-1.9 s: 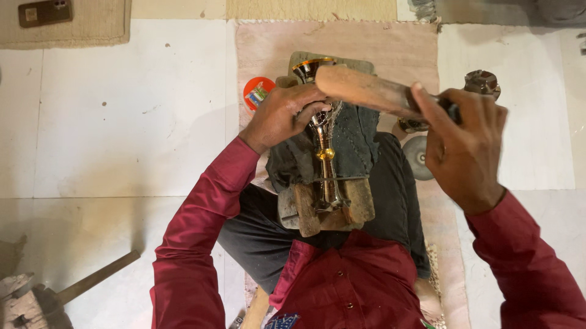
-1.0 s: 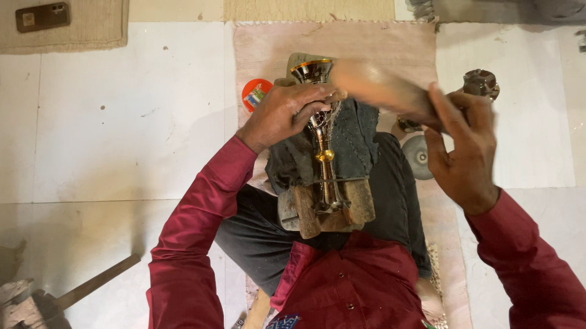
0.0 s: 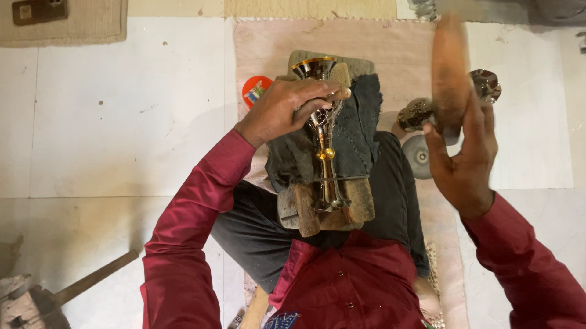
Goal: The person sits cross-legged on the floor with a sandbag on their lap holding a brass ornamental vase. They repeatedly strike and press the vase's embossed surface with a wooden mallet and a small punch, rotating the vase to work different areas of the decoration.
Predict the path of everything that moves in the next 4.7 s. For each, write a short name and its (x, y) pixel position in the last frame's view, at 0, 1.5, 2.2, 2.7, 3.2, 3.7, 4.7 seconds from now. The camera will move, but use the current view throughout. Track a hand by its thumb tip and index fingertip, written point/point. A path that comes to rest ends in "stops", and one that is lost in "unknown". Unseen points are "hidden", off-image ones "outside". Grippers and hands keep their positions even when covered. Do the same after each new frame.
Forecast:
flat wooden mallet stick: (451, 80) (384, 102) (332, 183) (389, 119) (384, 106) (378, 111) (357, 41)
small punch tool: (336, 95) (321, 87) (291, 146) (286, 107) (301, 77) (324, 72) (307, 78)
left hand: (326, 107)/(335, 87) (323, 102)/(327, 78) (304, 148)/(287, 131) (303, 112)/(292, 98) (311, 89)/(306, 62) (324, 92)/(325, 61) (318, 91)/(311, 68)
right hand: (433, 130)/(468, 92) (429, 133)/(412, 100) (338, 206)/(347, 183) (383, 162)/(399, 132) (410, 143)/(410, 106) (406, 145)/(404, 109) (423, 49)/(389, 23)

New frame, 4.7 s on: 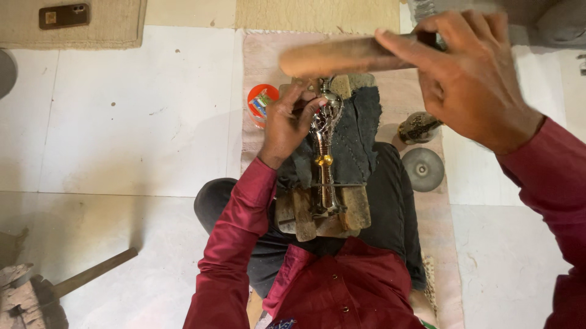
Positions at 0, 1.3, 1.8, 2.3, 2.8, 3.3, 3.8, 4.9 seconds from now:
flat wooden mallet stick: (359, 55) (361, 12) (336, 47) (382, 100) (438, 68) (399, 72) (395, 72) (442, 78)
small punch tool: (311, 89) (296, 88) (317, 85) (339, 82) (343, 85) (341, 83) (338, 82) (344, 95)
left hand: (321, 101)/(315, 79) (315, 96)/(303, 80) (315, 97)/(301, 79) (335, 101)/(340, 70) (333, 102)/(346, 70) (334, 101)/(341, 74) (334, 104)/(337, 77) (339, 109)/(349, 79)
right hand: (421, 64)/(388, 39) (415, 43)/(382, 3) (395, 35)/(347, 10) (408, 133)/(398, 96) (431, 115)/(444, 74) (443, 105)/(433, 68) (441, 109)/(428, 72) (430, 124)/(440, 89)

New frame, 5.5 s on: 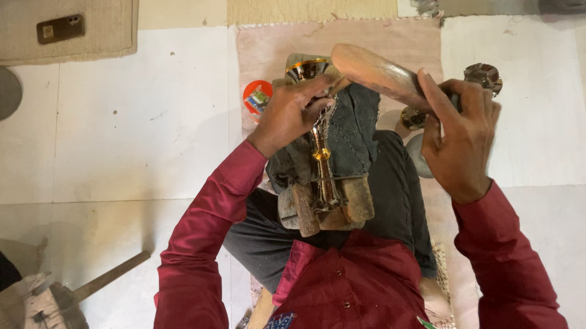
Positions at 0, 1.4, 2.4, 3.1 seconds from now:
flat wooden mallet stick: (389, 79) (432, 98) (380, 132) (402, 123)
small punch tool: (336, 88) (346, 103) (351, 104) (358, 111)
left hand: (333, 105)/(335, 78) (337, 112)/(351, 90) (340, 117)/(358, 93) (334, 113)/(367, 103)
right hand: (431, 115)/(428, 74) (426, 128)/(453, 104) (391, 161)/(394, 126) (407, 158)/(425, 127)

